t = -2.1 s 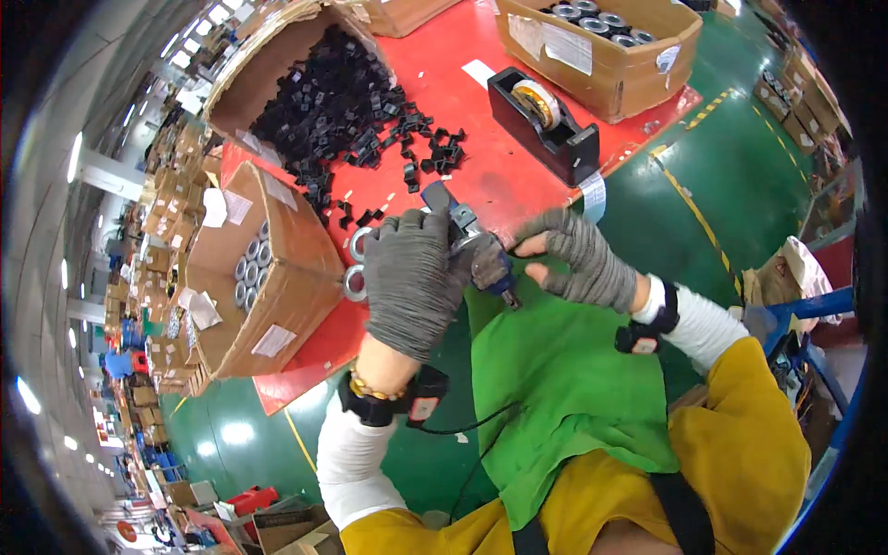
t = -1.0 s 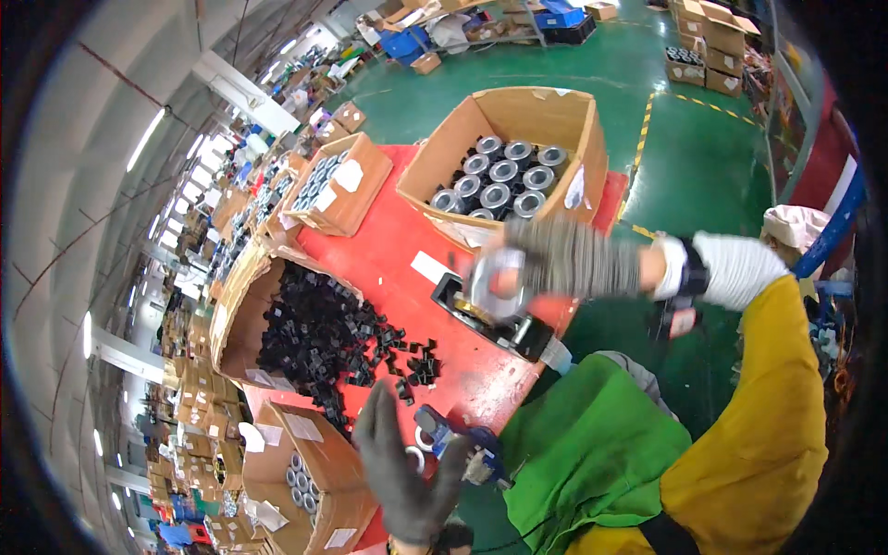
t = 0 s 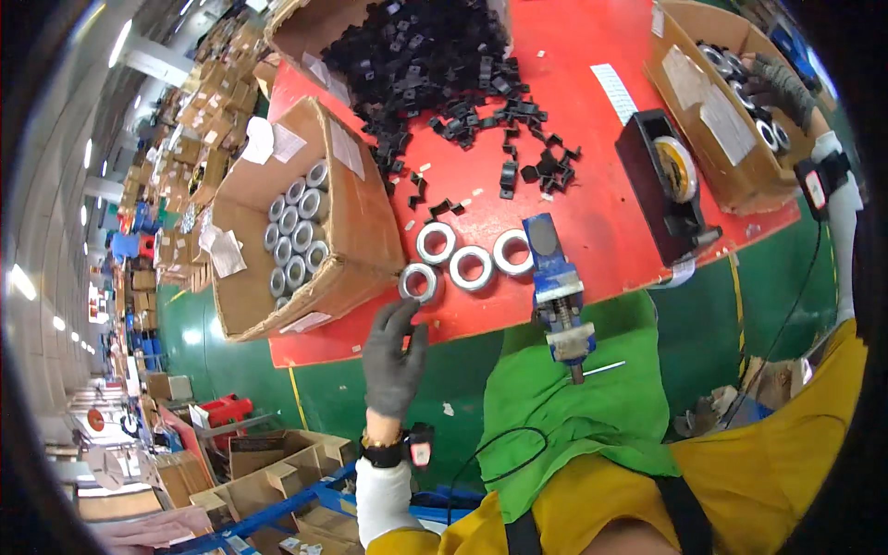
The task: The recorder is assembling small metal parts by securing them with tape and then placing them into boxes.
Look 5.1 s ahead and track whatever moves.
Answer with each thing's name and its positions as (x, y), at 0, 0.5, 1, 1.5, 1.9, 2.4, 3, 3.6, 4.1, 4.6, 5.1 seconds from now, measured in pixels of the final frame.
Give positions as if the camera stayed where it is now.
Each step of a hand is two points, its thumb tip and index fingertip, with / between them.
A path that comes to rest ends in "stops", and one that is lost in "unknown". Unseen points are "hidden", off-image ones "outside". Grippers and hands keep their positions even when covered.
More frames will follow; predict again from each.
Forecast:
silver metal ring: (420, 284) (421, 323) (511, 391) (519, 299) (537, 280) (559, 315) stops
black metal bracket: hidden hidden hidden hidden hidden hidden hidden hidden hidden (512, 177) (509, 208)
strip of white labels: (680, 272) (680, 272) (680, 272) (680, 272) (680, 272) (680, 272) (678, 282) (685, 280) (685, 289) stops
thin metal vise handle: (599, 370) (599, 370) (595, 377) (590, 383) (581, 361) (587, 371) stops
left hand: (421, 329)/(414, 307) (428, 339)/(420, 303) (507, 408)/(491, 352) (519, 319)/(495, 278) (533, 299)/(519, 261) (539, 368)/(525, 333) (668, 293)/(664, 270) (674, 290)/(674, 271) (558, 426)/(561, 408) (506, 175)/(469, 183) (495, 205)/(513, 180)
right hand: (746, 57)/(737, 61) (719, 316)/(716, 272) (528, 421)/(536, 367) (575, 393)/(597, 339) (575, 377)/(595, 336) (628, 332)/(636, 314) (683, 306)/(693, 286) (688, 294)/(698, 286) (700, 322)/(710, 320) (678, 324)/(688, 321) (661, 308)/(668, 303)

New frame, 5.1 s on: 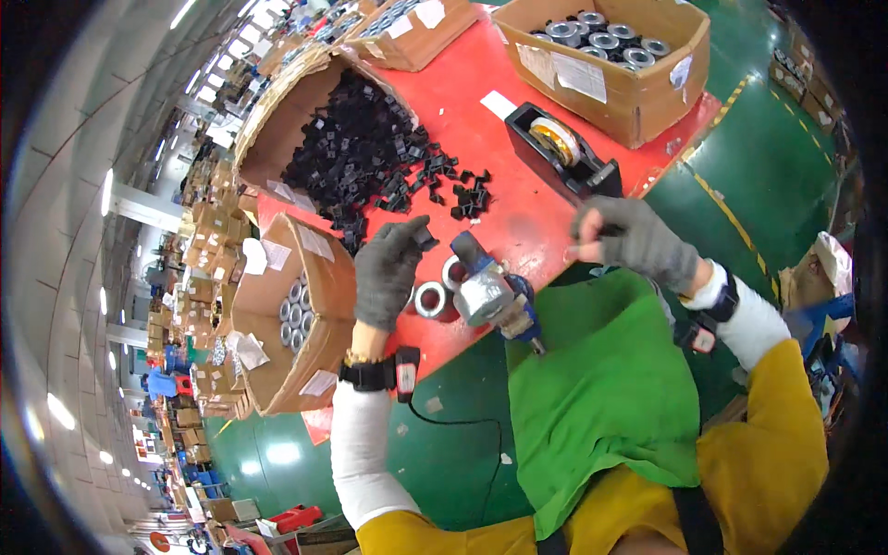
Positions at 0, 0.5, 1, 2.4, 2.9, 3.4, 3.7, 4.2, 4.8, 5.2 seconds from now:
black metal bracket: (423, 241) (481, 328) (502, 333) (470, 291) (462, 295) (462, 295) (462, 295) (462, 295) (464, 290) (466, 287)
piece of clear tape: hidden hidden hidden hidden (573, 158) (655, 234) (653, 244) (665, 260) (601, 354) (527, 359)
left hand: (419, 246)/(424, 221) (459, 316)/(471, 284) (474, 321)/(481, 291) (422, 291)/(430, 283) (635, 302)/(640, 294) (571, 185)/(624, 196) (589, 163)/(626, 181) (602, 183)/(612, 186) (558, 280)/(573, 260) (383, 280)/(448, 263)
right hand: (583, 256)/(591, 249) (499, 332)/(501, 317) (508, 333)/(514, 314) (485, 258)/(487, 249) (580, 153)/(581, 138) (702, 282)/(707, 272) (703, 307)/(707, 293) (697, 298)/(700, 288) (652, 391)/(648, 365) (572, 419)/(567, 394)

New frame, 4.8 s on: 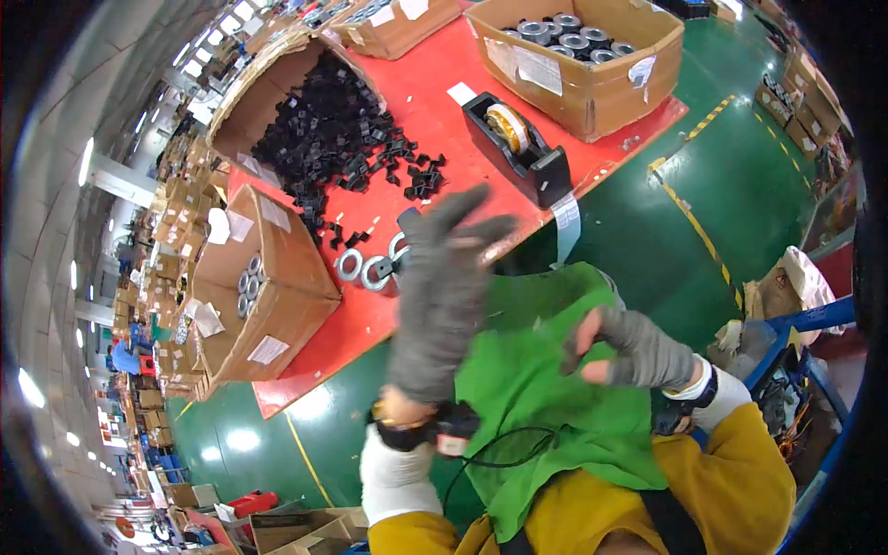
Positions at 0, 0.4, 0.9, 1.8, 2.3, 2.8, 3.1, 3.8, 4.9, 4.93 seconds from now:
piece of clear tape: (534, 330) (459, 330) (457, 331) (446, 298) (423, 291) (406, 250) (408, 252) hidden hidden hidden
left hand: (478, 241)/(500, 229) (326, 244)/(392, 237) (334, 242)/(398, 221) (464, 331)/(468, 339) (454, 326)/(460, 332) (391, 239)/(409, 240) (396, 241)/(393, 234) (370, 193)/(378, 181) (431, 267)/(409, 256) (427, 264)/(407, 253)
right hand: (587, 370)/(584, 345) (503, 393)/(499, 368) (496, 381)/(496, 361) (468, 331)/(465, 315) (461, 316)/(428, 292) (452, 295)/(412, 280) (484, 302)/(462, 302) (409, 249)/(414, 247) (492, 337)/(490, 310) (489, 339)/(489, 313)

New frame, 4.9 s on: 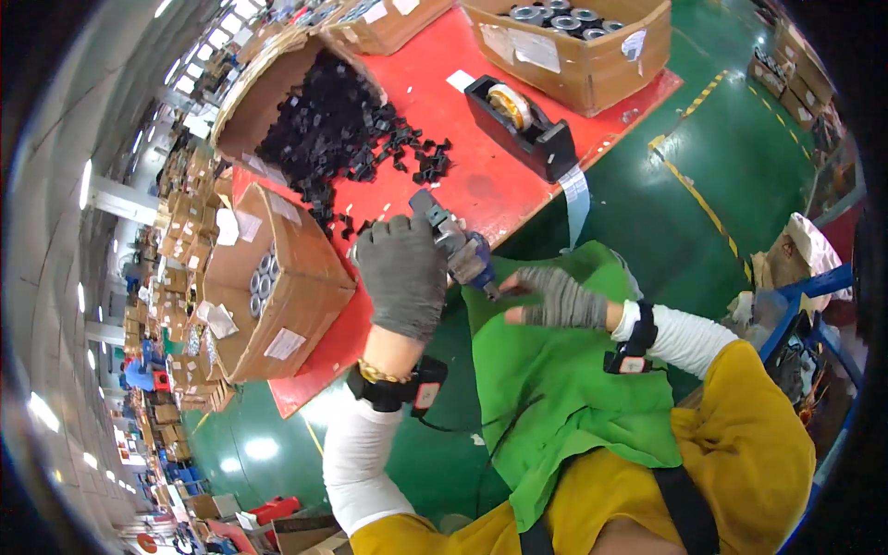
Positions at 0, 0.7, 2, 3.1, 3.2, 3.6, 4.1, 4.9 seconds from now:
silver metal ring: (444, 250) (473, 212) (557, 15) hidden hidden hidden hidden hidden
silver metal ring: (393, 263) (393, 263) (393, 263) (413, 302) (426, 297) (423, 250) (438, 248) (430, 248)
left hand: (443, 245)/(423, 235) (465, 204)/(431, 182) (375, 320)/(365, 306) (419, 330)/(404, 287) (432, 319)/(408, 287) (427, 270)/(401, 248) (440, 268)/(418, 242) (578, 240)/(554, 219)
right hand: (510, 316)/(507, 292) (485, 256)/(462, 171) (553, 17)/(554, 17) (443, 318)/(424, 277) (452, 311)/(434, 270) (521, 306)/(508, 256) (510, 328)/(508, 298) (595, 233)/(593, 198)

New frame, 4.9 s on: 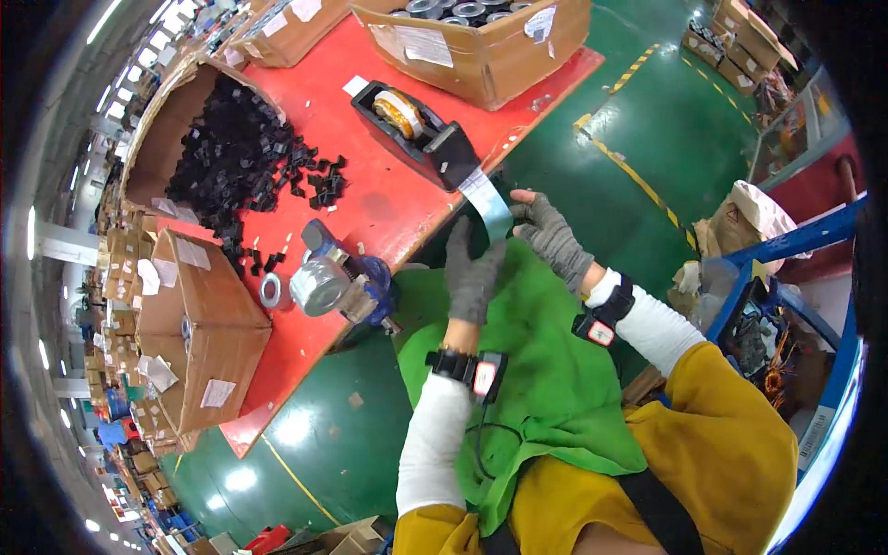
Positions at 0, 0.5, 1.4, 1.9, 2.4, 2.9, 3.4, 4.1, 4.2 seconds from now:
black metal bracket: hidden hidden hidden (337, 187) (274, 212) (315, 315) (329, 313) (313, 299) (309, 293)
left hand: (498, 240)/(472, 220) (495, 211)/(488, 198) (395, 377)/(409, 321) (338, 208)/(329, 184) (255, 213)/(267, 214) (303, 298)/(309, 291) (322, 301)/(329, 295) (316, 314)/(333, 319) (309, 307)/(327, 311)
right hand: (517, 230)/(513, 193) (500, 207)/(500, 190) (531, 213)/(539, 202) (513, 232)/(518, 221) (402, 216)/(413, 205) (331, 323)/(333, 307) (343, 321)/(341, 299) (332, 302)/(328, 283) (323, 279)/(323, 260)

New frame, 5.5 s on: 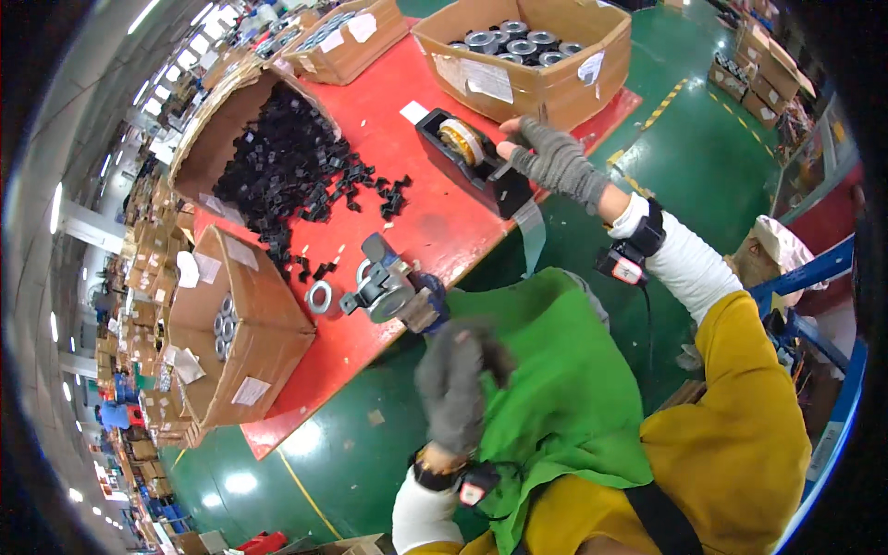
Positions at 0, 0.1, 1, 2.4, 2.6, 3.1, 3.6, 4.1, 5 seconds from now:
piece of clear tape: hidden (485, 159) (565, 231) (427, 356) (429, 347) (442, 345) (431, 330) (390, 316) (372, 281)
left hand: (464, 339)/(488, 325) (501, 279)/(533, 275) (493, 161)/(534, 174) (302, 283)/(372, 261) (322, 280)/(366, 263) (322, 315)/(344, 303) (444, 352)/(450, 352) (432, 341)/(444, 351) (358, 270)/(357, 264)
right hand: (502, 149)/(507, 130) (489, 161)/(493, 144) (623, 275)/(628, 266) (477, 406)/(471, 384) (479, 398)/(473, 378) (483, 388)/(480, 370) (478, 359)/(477, 345) (422, 345)/(395, 321) (457, 308)/(445, 312)

